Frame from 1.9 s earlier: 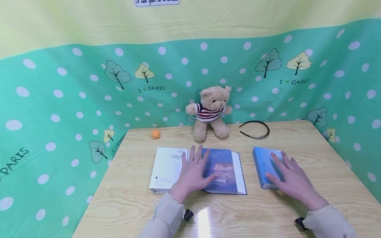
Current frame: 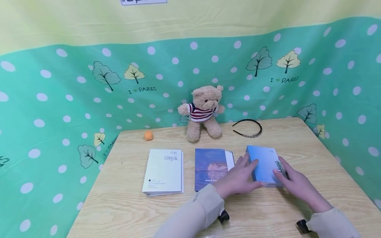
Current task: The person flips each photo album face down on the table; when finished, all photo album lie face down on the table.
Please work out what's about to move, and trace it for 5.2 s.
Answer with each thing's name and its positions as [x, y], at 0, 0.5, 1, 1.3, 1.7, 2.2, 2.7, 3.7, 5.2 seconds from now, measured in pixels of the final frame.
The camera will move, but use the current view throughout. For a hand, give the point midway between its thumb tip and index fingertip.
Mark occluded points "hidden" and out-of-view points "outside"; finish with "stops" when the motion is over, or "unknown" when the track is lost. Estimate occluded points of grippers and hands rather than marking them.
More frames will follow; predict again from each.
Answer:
light blue Polaroid photo album: [266, 166] [266, 166] [266, 166] [267, 166] [266, 166] [267, 166] [267, 166] [271, 165] [260, 160]
left hand: [262, 172] [263, 170] [264, 169] [261, 171] [261, 170] [260, 170] [259, 170] [266, 172] [274, 165]
right hand: [277, 164] [278, 164] [280, 162] [280, 161] [280, 161] [284, 160] [285, 160] [291, 156] [278, 154]

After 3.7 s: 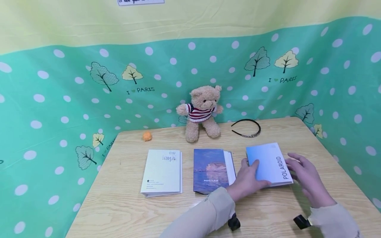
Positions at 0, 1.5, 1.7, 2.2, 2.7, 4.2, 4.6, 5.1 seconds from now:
light blue Polaroid photo album: [269, 165] [259, 160] [258, 160] [257, 160] [258, 160] [263, 162] stops
left hand: [265, 172] [272, 165] [275, 168] [271, 170] [268, 169] [259, 165] [256, 168] [255, 171]
right hand: [289, 156] [276, 154] [274, 157] [269, 164] [268, 167] [273, 166] stops

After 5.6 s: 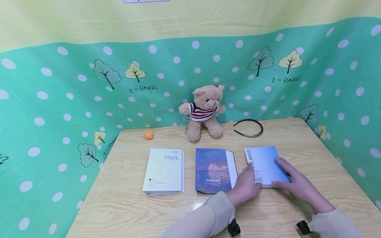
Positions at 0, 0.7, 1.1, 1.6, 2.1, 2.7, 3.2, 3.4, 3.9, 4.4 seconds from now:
left hand: [256, 175] [255, 174] [250, 172] [242, 168] [232, 166] [217, 169] [213, 174] stops
right hand: [273, 170] [274, 169] [272, 165] [267, 162] [255, 165] [242, 168] [234, 171] [232, 172] [230, 173] [232, 170]

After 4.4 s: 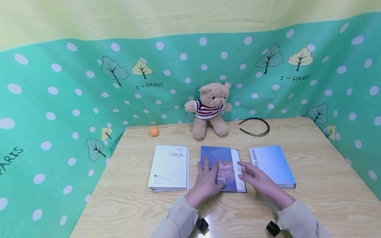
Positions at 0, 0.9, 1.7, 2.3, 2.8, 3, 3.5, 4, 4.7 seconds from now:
dark blue photo album with seascape cover: [222, 169] [222, 169] [223, 168] [221, 167] [221, 165] [221, 165] [222, 165] [222, 162] [223, 162]
right hand: [238, 169] [241, 166] [239, 164] [241, 164] [239, 161] [239, 161] [239, 161] [239, 159] [232, 165]

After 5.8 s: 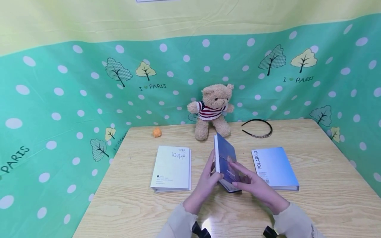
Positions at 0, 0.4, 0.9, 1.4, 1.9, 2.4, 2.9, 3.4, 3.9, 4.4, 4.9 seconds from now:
dark blue photo album with seascape cover: [227, 163] [227, 163] [226, 164] [224, 164] [224, 165] [224, 166] [223, 166] stops
left hand: [216, 163] [213, 163] [212, 163] [214, 164] [215, 169] [214, 172] [215, 173] [215, 173] [213, 174] [209, 175] [208, 174]

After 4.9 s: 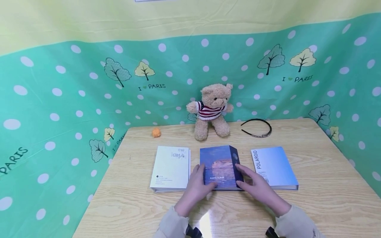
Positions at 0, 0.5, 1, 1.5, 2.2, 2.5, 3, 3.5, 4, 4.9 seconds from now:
left hand: [207, 174] [200, 169] [190, 166] [180, 165] [165, 167] [163, 168] [158, 168] [162, 171] stops
right hand: [235, 174] [231, 171] [228, 168] [221, 169] [210, 170] [207, 171] [200, 172] [191, 175] [185, 180] [182, 181]

